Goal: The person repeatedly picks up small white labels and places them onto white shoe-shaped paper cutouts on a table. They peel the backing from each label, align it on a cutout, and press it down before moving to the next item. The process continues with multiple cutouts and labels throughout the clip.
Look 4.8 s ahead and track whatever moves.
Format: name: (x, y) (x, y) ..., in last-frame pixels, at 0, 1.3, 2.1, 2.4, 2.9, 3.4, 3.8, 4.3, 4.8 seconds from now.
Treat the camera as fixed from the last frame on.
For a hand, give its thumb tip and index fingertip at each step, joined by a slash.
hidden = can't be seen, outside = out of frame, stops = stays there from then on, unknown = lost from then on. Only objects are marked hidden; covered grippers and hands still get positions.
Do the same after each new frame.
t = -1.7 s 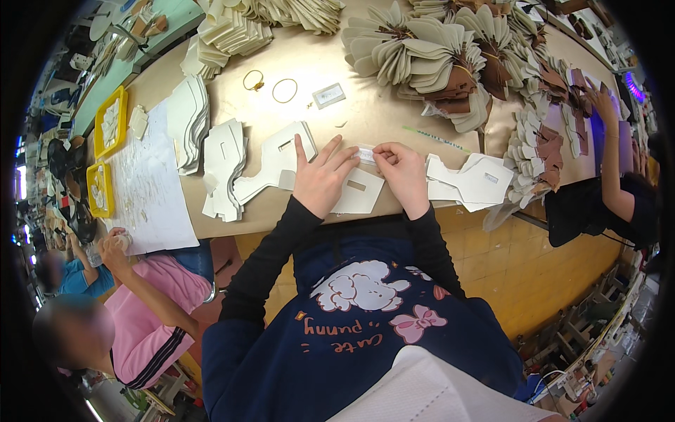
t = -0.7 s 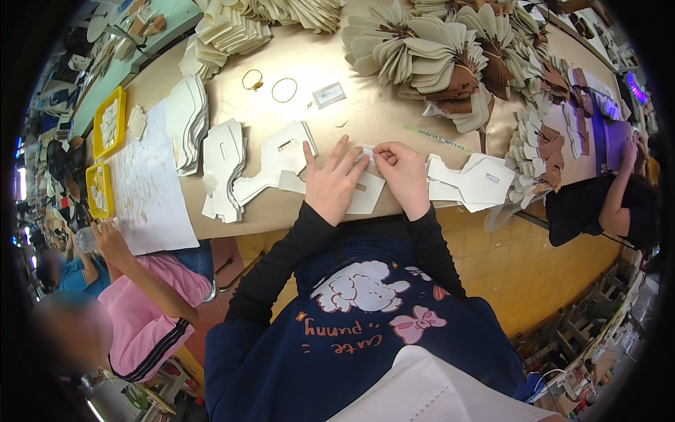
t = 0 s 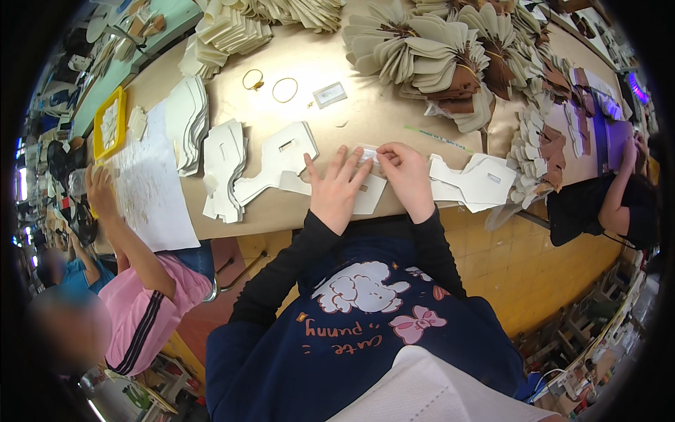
white shoe-shaped cutout with slot: (365, 194) (365, 194) (350, 207) (358, 175) (363, 156) stops
left hand: (347, 182)/(369, 159) (353, 175)/(358, 155) (338, 198)/(332, 182) (350, 160)/(342, 145) (354, 161)/(350, 155) stops
right hand: (382, 155)/(382, 150) (374, 177)/(379, 148) (379, 203)/(388, 182) (386, 173)/(390, 154) (388, 170)/(389, 160) stops

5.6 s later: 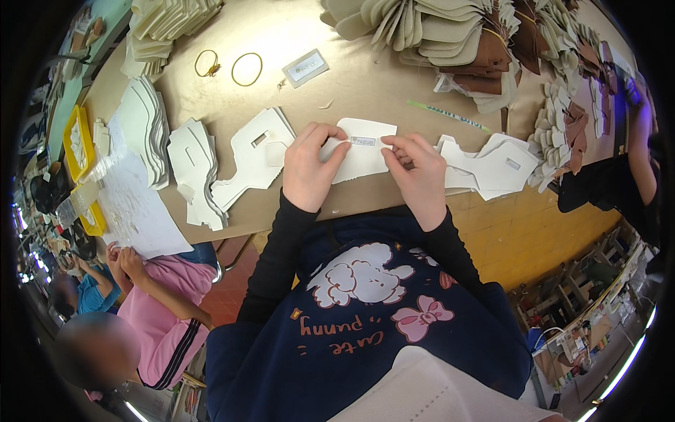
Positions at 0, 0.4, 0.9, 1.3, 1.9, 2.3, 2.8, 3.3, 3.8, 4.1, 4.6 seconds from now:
left hand: (345, 145)/(339, 138) (345, 144)/(342, 133) (344, 148)/(343, 134) (349, 161)/(356, 136) (354, 181)/(369, 147) (353, 181)/(369, 148) (354, 177)/(370, 148) (357, 178)/(351, 145) (352, 181)/(358, 149) (353, 183)/(363, 150) (350, 177)/(354, 142)
right hand: (386, 152)/(385, 141) (386, 152)/(382, 136) (379, 150)/(379, 131) (380, 149)/(375, 127) (384, 149)/(378, 129) (387, 146)/(382, 126) (384, 148)/(377, 127) (385, 154)/(376, 144) (392, 163)/(374, 145) (390, 178)/(376, 149) (390, 180)/(379, 151)

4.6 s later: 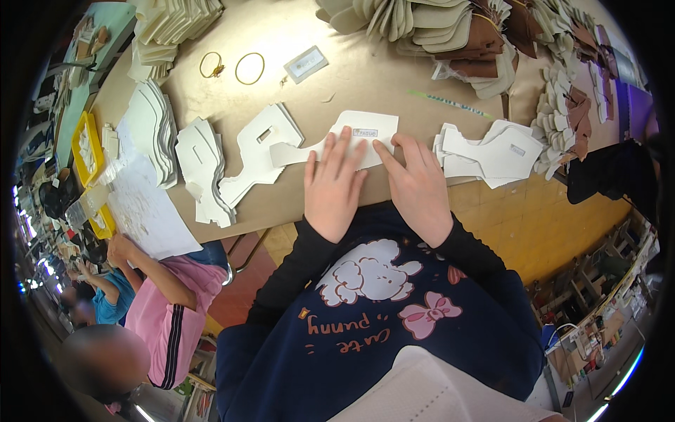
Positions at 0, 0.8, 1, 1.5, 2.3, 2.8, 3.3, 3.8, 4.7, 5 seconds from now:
white shoe-shaped cutout with slot: (356, 147) (358, 151) (356, 147) (377, 214) (395, 234) (388, 225) (360, 167) stops
small white printed label: (365, 132) (366, 136) (365, 131) (385, 184) (403, 201) (396, 194) (370, 155) stops
left hand: (355, 171)/(357, 136) (347, 139)/(333, 132) (346, 131)/(332, 123) (363, 190)/(361, 174) (382, 211)/(384, 192) (375, 205)/(375, 189) (350, 194)/(362, 168) stops
right hand: (395, 172)/(382, 143) (396, 176)/(370, 145) (395, 169)/(369, 140) (398, 195)/(387, 181) (404, 212)/(394, 192) (398, 205)/(388, 190) (391, 192)/(377, 167) (387, 196)/(376, 161) (386, 194)/(375, 160) unknown

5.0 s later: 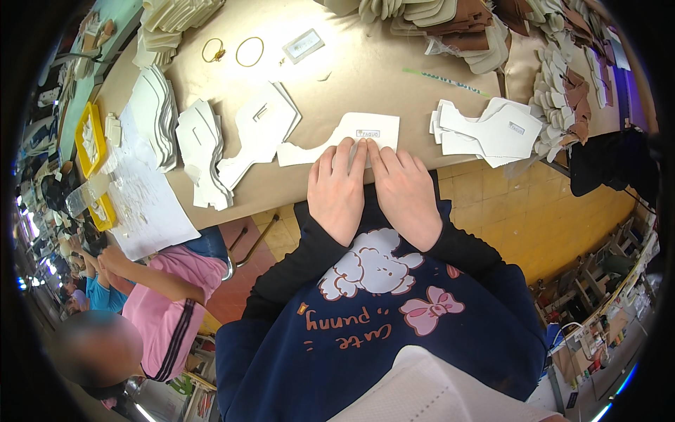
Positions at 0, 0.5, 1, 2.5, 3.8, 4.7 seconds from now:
white shoe-shaped cutout with slot: (355, 139) (355, 139) (355, 139) (384, 157) (382, 158) (391, 151)
small white printed label: (368, 133) (368, 133) (368, 133) (386, 131) (376, 132) (387, 129)
left hand: (349, 177)/(361, 142) (348, 177)/(356, 143) (349, 167)/(359, 140) (375, 174)/(377, 155) (371, 165)/(365, 162) (377, 158)/(378, 152)

